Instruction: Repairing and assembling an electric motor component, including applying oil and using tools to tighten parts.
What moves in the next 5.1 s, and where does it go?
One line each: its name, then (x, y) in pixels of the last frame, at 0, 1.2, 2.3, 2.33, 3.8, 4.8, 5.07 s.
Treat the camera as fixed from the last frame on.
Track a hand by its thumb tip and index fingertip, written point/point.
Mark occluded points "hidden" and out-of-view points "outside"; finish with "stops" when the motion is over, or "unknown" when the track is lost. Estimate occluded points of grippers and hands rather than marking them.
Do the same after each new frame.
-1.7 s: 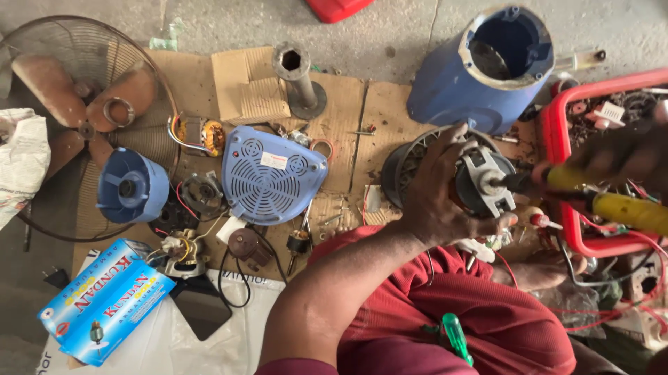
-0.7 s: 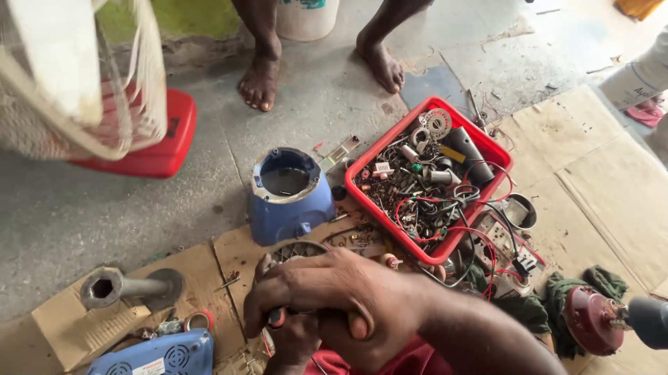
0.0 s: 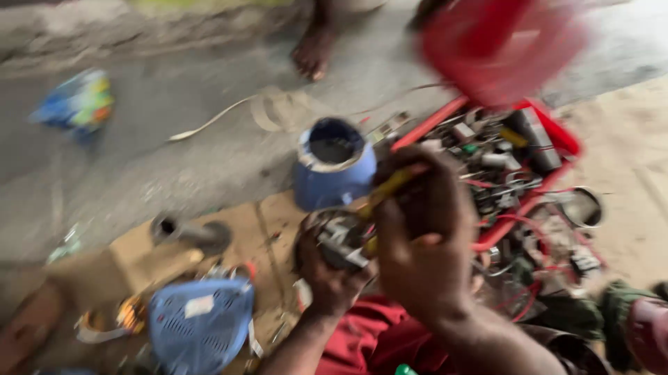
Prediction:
yellow-handled pliers: (380, 208) hidden outside outside outside stops
long metal screw: (261, 245) (261, 245) (277, 253) (276, 253) hidden (269, 230) (278, 220)
left hand: (374, 259)/(312, 219) (364, 272)/(294, 231) (279, 262)/(274, 263) (278, 262)/(273, 263) (279, 337)/(274, 336) (276, 237)/(269, 224) (292, 229)/(291, 224)

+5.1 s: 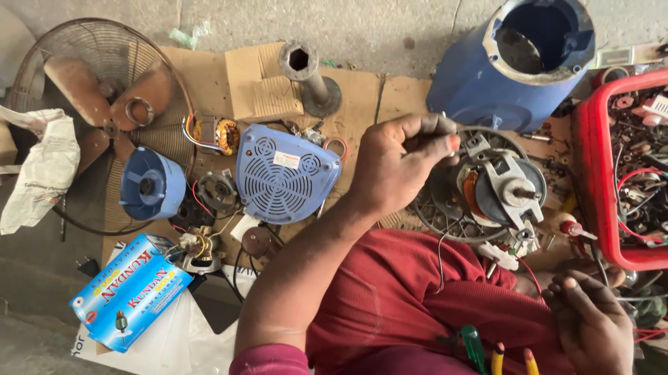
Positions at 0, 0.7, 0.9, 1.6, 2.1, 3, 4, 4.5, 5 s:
electric motor on round grey base: (495, 186) (513, 195) (507, 196) (510, 190) (514, 193) (505, 193) (485, 160) stops
long green-handled screwdriver: (473, 347) (473, 347) (473, 347) (473, 347) (473, 347) (473, 347) (620, 283) outside outside
long metal screw: (443, 117) (478, 125) (477, 131) (479, 113) hidden hidden hidden hidden hidden
left hand: (453, 137)/(455, 129) (468, 161)/(473, 145) (477, 168)/(478, 155) (462, 152)/(469, 139) (508, 167)/(505, 174) (494, 150)/(504, 139) (601, 284)/(640, 254) (642, 228)/outside (622, 187)/outside
right hand: (577, 285)/(573, 276) (543, 148)/(517, 145) (519, 143)/(489, 152) (594, 161)/(551, 150) (619, 272)/(599, 251) (562, 323)/(558, 312) unknown

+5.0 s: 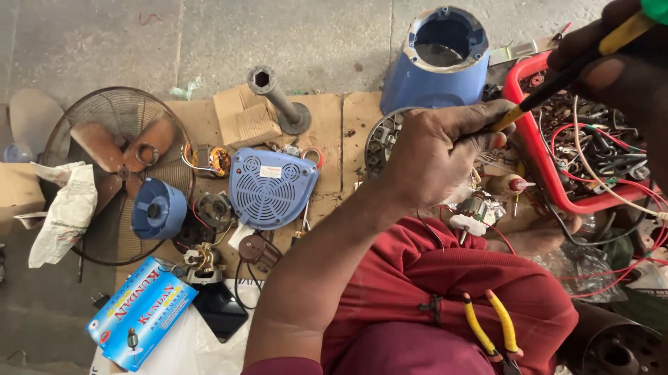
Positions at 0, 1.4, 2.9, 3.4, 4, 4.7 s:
electric motor on round grey base: (388, 144) (388, 144) hidden hidden (419, 148) hidden
long green-handled screwdriver: (574, 71) (525, 71) hidden hidden (380, 129) hidden
white power cord: (597, 179) (597, 179) (634, 191) (617, 212) outside outside
left hand: (485, 134)/(512, 108) (480, 150)/(494, 114) unknown
right hand: (599, 73)/(612, 20) (510, 118)/(540, 81) outside (664, 254)/outside outside unknown

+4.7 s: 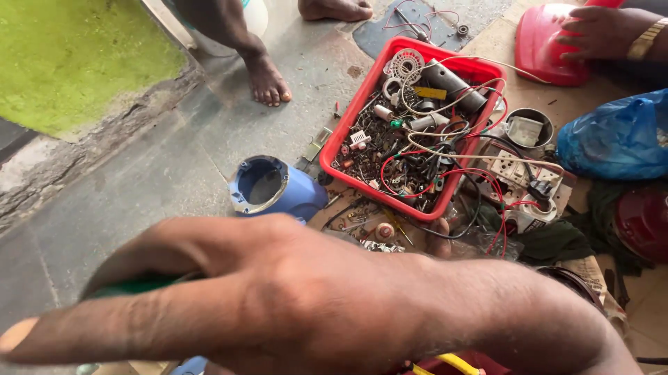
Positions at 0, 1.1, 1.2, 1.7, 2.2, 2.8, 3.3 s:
long green-handled screwdriver: hidden (136, 329) (121, 349) (258, 286) (216, 296) (125, 318) (135, 344)
left hand: (262, 327)/(216, 299) (298, 308)/(268, 289) (301, 313)/(266, 286) (299, 309)/(264, 283) (299, 307)/(262, 277) (301, 307)/(264, 279) (300, 302)/(265, 276)

